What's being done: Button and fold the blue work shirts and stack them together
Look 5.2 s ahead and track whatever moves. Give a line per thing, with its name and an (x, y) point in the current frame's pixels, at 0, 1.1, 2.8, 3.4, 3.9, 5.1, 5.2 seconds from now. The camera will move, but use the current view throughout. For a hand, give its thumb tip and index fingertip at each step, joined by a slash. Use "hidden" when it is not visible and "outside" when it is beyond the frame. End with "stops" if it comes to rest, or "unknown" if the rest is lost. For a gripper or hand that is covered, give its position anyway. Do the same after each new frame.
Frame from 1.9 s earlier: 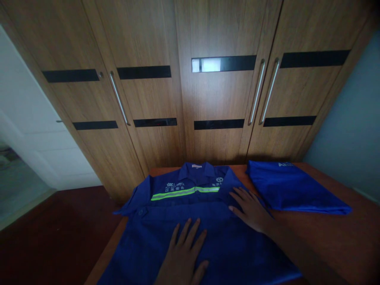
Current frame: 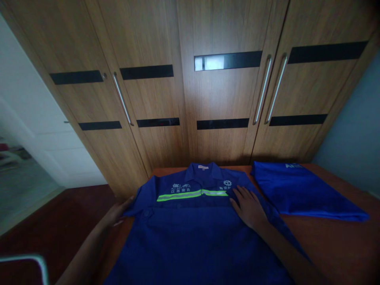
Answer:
blue work shirt: (201, 228) (203, 228) (203, 224) (203, 222) (206, 242) (211, 256) (211, 256)
right hand: (232, 200)/(234, 190) (233, 201)/(235, 192) (238, 174)/(236, 169) (238, 170)/(238, 169) (293, 239)/(284, 234) (256, 282)/(237, 255) outside/(221, 256)

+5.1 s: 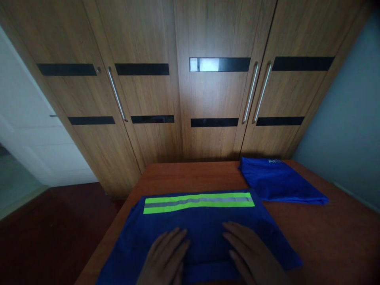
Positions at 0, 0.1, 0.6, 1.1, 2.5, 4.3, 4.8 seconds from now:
blue work shirt: (200, 236) (200, 236) (200, 234) (201, 231) (199, 228) (205, 219) (197, 226)
left hand: (176, 265)/(191, 243) (192, 262)/(204, 237) (198, 244)/(204, 218) (204, 230)/(203, 205) (223, 251)/(222, 220) (244, 262)/(249, 244) (235, 232)/(234, 202)
right hand: (237, 255)/(223, 234) (222, 262)/(209, 235) (215, 239)/(206, 217) (216, 214)/(213, 198) unknown

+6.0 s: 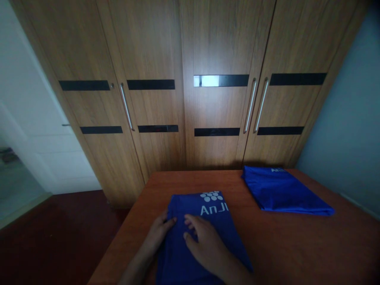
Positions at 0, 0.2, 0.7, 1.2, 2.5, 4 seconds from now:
blue work shirt: (199, 236) (195, 236) (195, 237) (198, 235) (198, 237) (283, 183)
left hand: (179, 218)/(183, 219) (172, 214)/(176, 223) (165, 223)/(161, 208) (189, 225)/(184, 204) (153, 228)/(154, 215) (264, 191)/(258, 178)
right hand: (187, 234)/(183, 216) (206, 233)/(203, 215) (211, 247)/(205, 224) (207, 214)/(207, 197) (233, 246)/(231, 220) unknown

